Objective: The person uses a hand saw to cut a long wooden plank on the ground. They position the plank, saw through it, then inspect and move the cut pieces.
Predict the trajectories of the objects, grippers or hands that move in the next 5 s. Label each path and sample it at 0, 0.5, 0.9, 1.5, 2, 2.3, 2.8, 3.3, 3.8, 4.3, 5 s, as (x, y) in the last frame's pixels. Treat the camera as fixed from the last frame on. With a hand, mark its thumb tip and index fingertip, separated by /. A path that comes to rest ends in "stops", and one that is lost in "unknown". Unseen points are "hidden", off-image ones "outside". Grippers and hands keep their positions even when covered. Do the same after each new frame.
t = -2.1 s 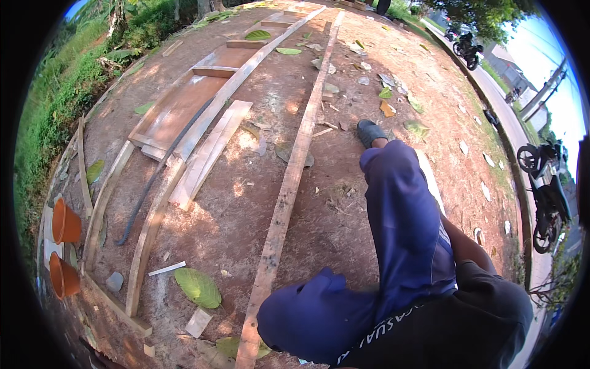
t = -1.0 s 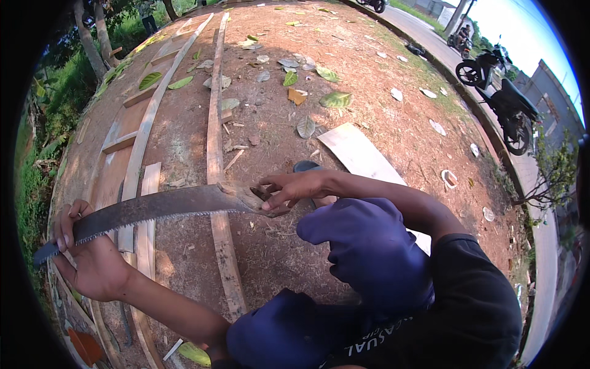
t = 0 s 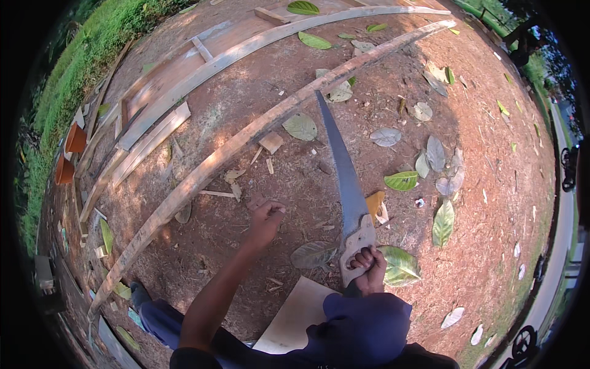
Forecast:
hand saw with wooden handle: (350, 194) (379, 156) (407, 187) (425, 188) (425, 188) (425, 188) (425, 188) (422, 210) (459, 182) (397, 78) (346, 113)
long wooden plank: (242, 140) (242, 141) (262, 110) (285, 132) (287, 130) (281, 135) (281, 141) (291, 131) (287, 137) (291, 123) (281, 133)
small flat wooden block: (271, 142) (271, 142) (271, 142) (271, 142) (278, 136) (323, 91) (328, 88) stops
green oval leaf: (401, 181) (401, 181) (401, 181) (401, 181) (401, 181) (401, 181) (401, 181) (405, 235) (441, 151) (422, 126) (398, 97)
left hand: (277, 208)/(278, 206) (211, 229)/(201, 221) (247, 161)/(234, 135) (261, 157)/(248, 139) (261, 153)/(251, 139) (249, 162)/(239, 149) (249, 170)/(238, 161) (247, 165)/(236, 153) (251, 164)/(242, 148) (314, 85)/(301, 85) (323, 91)/(310, 103)
right hand: (374, 242)/(373, 249) (406, 206)/(401, 209) (421, 235)/(426, 225) (330, 194)/(334, 168) (284, 156)/(298, 137) (325, 111)/(341, 98) (390, 177)/(401, 184) (392, 257)/(408, 248) (450, 178)/(465, 165) (425, 110)/(423, 101) (376, 144)/(374, 133)

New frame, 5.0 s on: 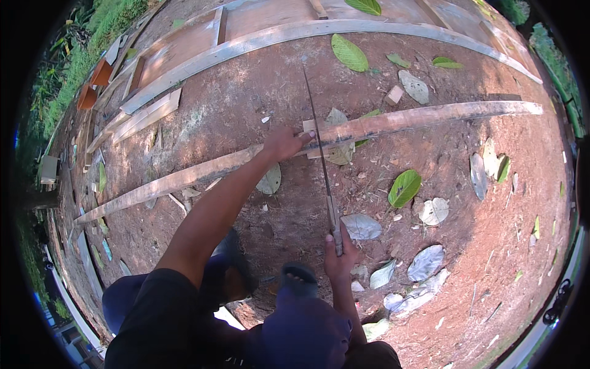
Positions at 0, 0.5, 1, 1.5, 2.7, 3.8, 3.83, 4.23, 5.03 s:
hand saw with wooden handle: (325, 175) (327, 173) (329, 173) (330, 190) (330, 169) (332, 195) (331, 191) (331, 189) (327, 181)
left hand: (316, 131)/(302, 135) (311, 130)/(297, 129) (309, 131)/(296, 132) (311, 130)/(297, 135) (305, 122)/(295, 136) (303, 129)/(294, 138) (302, 130)/(293, 139) (304, 126)/(296, 136) (308, 128)/(293, 132)
right hand: (332, 233)/(341, 218) (336, 225)/(344, 210) (335, 234)/(343, 217) (338, 245)/(347, 229) (339, 224)/(346, 209) (338, 244)/(347, 229) (341, 247)/(349, 233) (340, 246)/(348, 230) (337, 240)/(344, 224)

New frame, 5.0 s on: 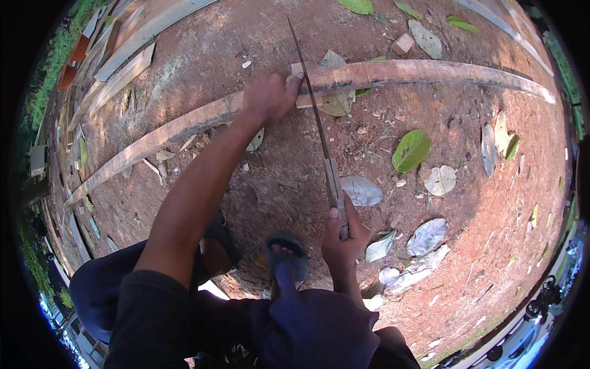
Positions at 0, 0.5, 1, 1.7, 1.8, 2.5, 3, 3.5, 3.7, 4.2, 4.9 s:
hand saw with wooden handle: (322, 138) (317, 106) (324, 133) (304, 64) (311, 84) (329, 159) (320, 132) (318, 115) (327, 159) (327, 163) (316, 105)
right hand: (332, 213)/(341, 192) (327, 173)/(338, 152) (334, 199)/(347, 180) (314, 122)/(325, 107) (325, 144)/(334, 130) (343, 244)/(351, 227) (330, 204)/(337, 187) (328, 183)/(336, 165) (337, 243)/(346, 225) (339, 248)/(346, 232) (324, 178)/(336, 161)

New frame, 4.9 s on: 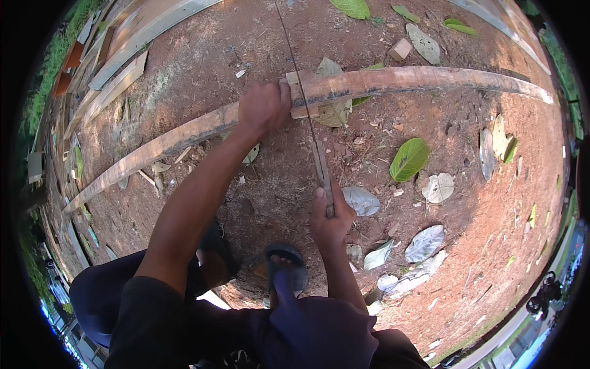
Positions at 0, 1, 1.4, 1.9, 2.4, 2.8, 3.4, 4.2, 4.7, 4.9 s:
hand saw with wooden handle: (308, 115) (307, 112) (323, 180) (326, 173) (321, 175) (307, 120) (313, 149) (306, 95) (308, 101) (316, 151)
left hand: (287, 80)/(274, 98) (289, 86)/(279, 99) (284, 91)/(274, 100) (284, 82)/(274, 97) (281, 83)/(270, 97) (283, 79)/(270, 96) (282, 80)/(270, 96) (285, 79)/(273, 94) (284, 78)/(271, 94) (282, 82)/(268, 97)
right hand: (319, 191)/(330, 173) (332, 230)/(342, 213) (333, 253)/(342, 235) (338, 254)/(344, 237) (335, 254)/(343, 238) (323, 198)/(332, 181) (330, 224)/(338, 207) (319, 168)/(328, 152) (321, 185)/(332, 167) (329, 225)/(338, 207)

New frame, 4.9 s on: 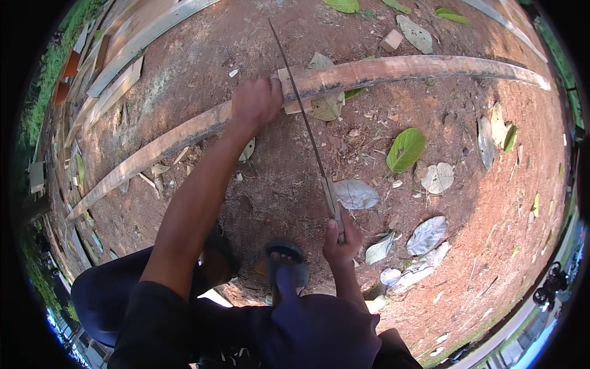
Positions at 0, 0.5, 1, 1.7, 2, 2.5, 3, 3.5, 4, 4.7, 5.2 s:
hand saw with wooden handle: (314, 146) (312, 145) (311, 146) (323, 163) (311, 143) (313, 140) (309, 130) (304, 118) (304, 109) (326, 182) (319, 181)
right hand: (329, 219)/(338, 201) (329, 221)/(337, 203) (327, 224)/(339, 204) (336, 240)/(344, 224) (328, 221)/(337, 203) (331, 221)/(339, 204) (328, 210)/(337, 192) (321, 195)/(330, 177) (321, 187)/(330, 171) (336, 263)/(346, 247) (334, 265)/(343, 247)

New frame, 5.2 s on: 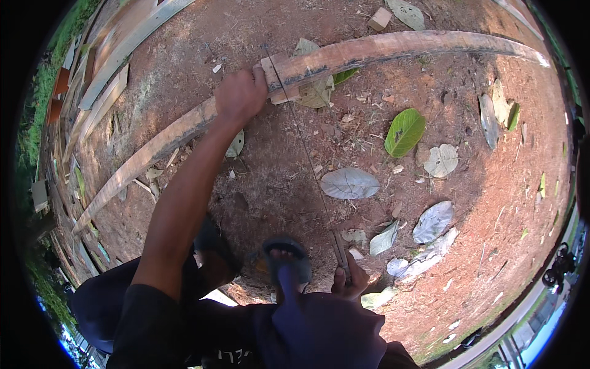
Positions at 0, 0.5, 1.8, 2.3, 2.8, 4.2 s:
hand saw with wooden handle: (312, 171) (316, 182) (288, 99) (287, 91) (282, 86) (285, 80)
right hand: (335, 258)/(344, 239) (337, 253)/(344, 235) (313, 167)/(319, 149) (304, 158)/(312, 139) (302, 151)/(309, 132) (301, 139)/(308, 120)

